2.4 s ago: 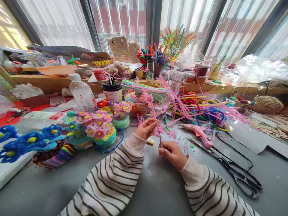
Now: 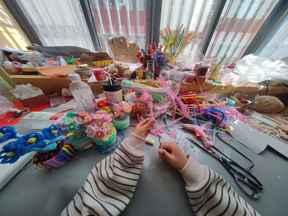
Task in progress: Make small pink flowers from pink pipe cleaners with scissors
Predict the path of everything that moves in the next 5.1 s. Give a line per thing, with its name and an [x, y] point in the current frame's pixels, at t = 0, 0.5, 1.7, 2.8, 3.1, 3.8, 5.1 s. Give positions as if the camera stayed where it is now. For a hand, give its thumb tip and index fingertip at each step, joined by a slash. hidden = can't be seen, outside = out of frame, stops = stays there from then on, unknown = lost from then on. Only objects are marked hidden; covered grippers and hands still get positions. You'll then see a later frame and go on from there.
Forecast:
right hand: [157, 150]/[162, 159] [161, 152]/[159, 159] [161, 149]/[160, 156] [157, 147]/[166, 156] [158, 150]/[161, 157] [157, 148]/[164, 157] [157, 150]/[165, 157]

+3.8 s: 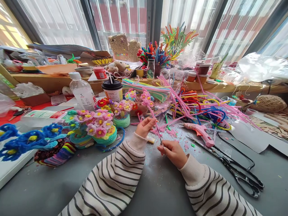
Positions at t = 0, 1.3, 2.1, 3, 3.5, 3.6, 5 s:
small silver scissors: [161, 142] [162, 143] [162, 142] [162, 143] [162, 142] [162, 142] [176, 132]
right hand: [157, 146]/[164, 156] [157, 148]/[165, 156] [158, 146]/[165, 156] [158, 148]/[164, 158] [159, 147]/[164, 158] [158, 146]/[166, 156] [181, 126]/[176, 142]

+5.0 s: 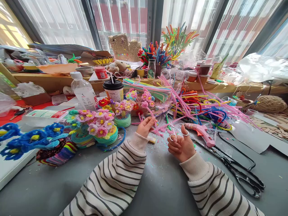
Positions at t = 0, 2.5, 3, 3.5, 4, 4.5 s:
small silver scissors: [177, 132] [183, 131] [180, 131] [177, 131] [172, 132] [171, 134]
left hand: [155, 119]/[155, 121] [158, 121]/[158, 124] [157, 121]/[157, 124] [157, 122]/[157, 123] [157, 125]/[155, 124] [158, 125]/[160, 124]
right hand: [182, 126]/[177, 142] [180, 135]/[186, 138] unknown

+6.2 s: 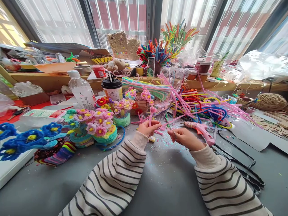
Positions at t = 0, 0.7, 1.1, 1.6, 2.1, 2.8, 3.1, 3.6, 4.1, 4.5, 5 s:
small silver scissors: [170, 127] [170, 128] [175, 124] [176, 124] [175, 124] [174, 125] [174, 125] [173, 125] [172, 126] [165, 131] [164, 131]
right hand: [167, 131]/[174, 143] [167, 131]/[173, 143] [172, 125]/[176, 138] [173, 125]/[176, 137] [171, 126]/[175, 138] [171, 127]/[174, 139] [170, 127]/[174, 139] [170, 127]/[173, 139] [169, 129]/[172, 140] [162, 133]/[165, 145] [162, 132]/[164, 145]

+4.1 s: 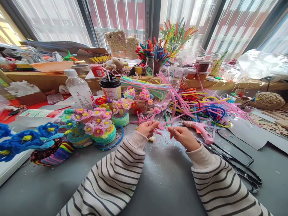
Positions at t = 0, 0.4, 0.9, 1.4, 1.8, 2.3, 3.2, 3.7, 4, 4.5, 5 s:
small silver scissors: [171, 125] [164, 131] [163, 130] [164, 131] [160, 134] [160, 134] [164, 132] stops
left hand: [160, 122]/[158, 127] [159, 120]/[157, 124] [160, 123]/[159, 122] [158, 120]/[156, 124] [156, 116]/[156, 123] [157, 116]/[156, 125] [150, 118]/[159, 122] [157, 121]/[156, 119] [158, 121]/[156, 121] [160, 123]/[154, 123] [157, 119]/[157, 121]
right hand: [168, 128]/[172, 140] [161, 132]/[164, 145] [161, 132]/[163, 144] [158, 137]/[156, 139] [154, 140]/[151, 140] [154, 141]/[154, 143] [157, 137]/[158, 139] [160, 133]/[162, 141] [158, 136]/[159, 139] [158, 137]/[158, 140] [159, 134]/[161, 142]

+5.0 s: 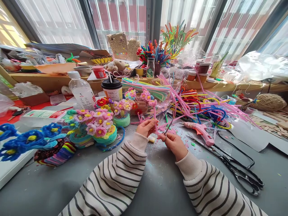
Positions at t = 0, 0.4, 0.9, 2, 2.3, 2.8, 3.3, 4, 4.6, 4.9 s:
pink pipe cleaner with a looped flower end: [155, 118] [153, 118] [155, 118] [163, 116] [164, 116] [167, 117] [167, 116] [162, 115] [162, 114] [162, 113]
small silver scissors: [166, 131] [161, 138] [157, 143] [163, 137] [163, 136] [164, 137] [165, 135] [163, 137] stops
left hand: [158, 120]/[157, 122] [154, 119]/[154, 120] [155, 120]/[155, 121] [163, 127]/[161, 132] [162, 126]/[161, 132] [163, 128]/[163, 133] [164, 128]/[163, 134] [161, 126]/[160, 130] stops
right hand: [160, 135]/[162, 143] [159, 143]/[156, 151] [152, 150]/[158, 155] [159, 139]/[161, 148] [159, 138]/[160, 148] [163, 139]/[159, 146] [163, 137]/[160, 147] [159, 138]/[163, 149] stops

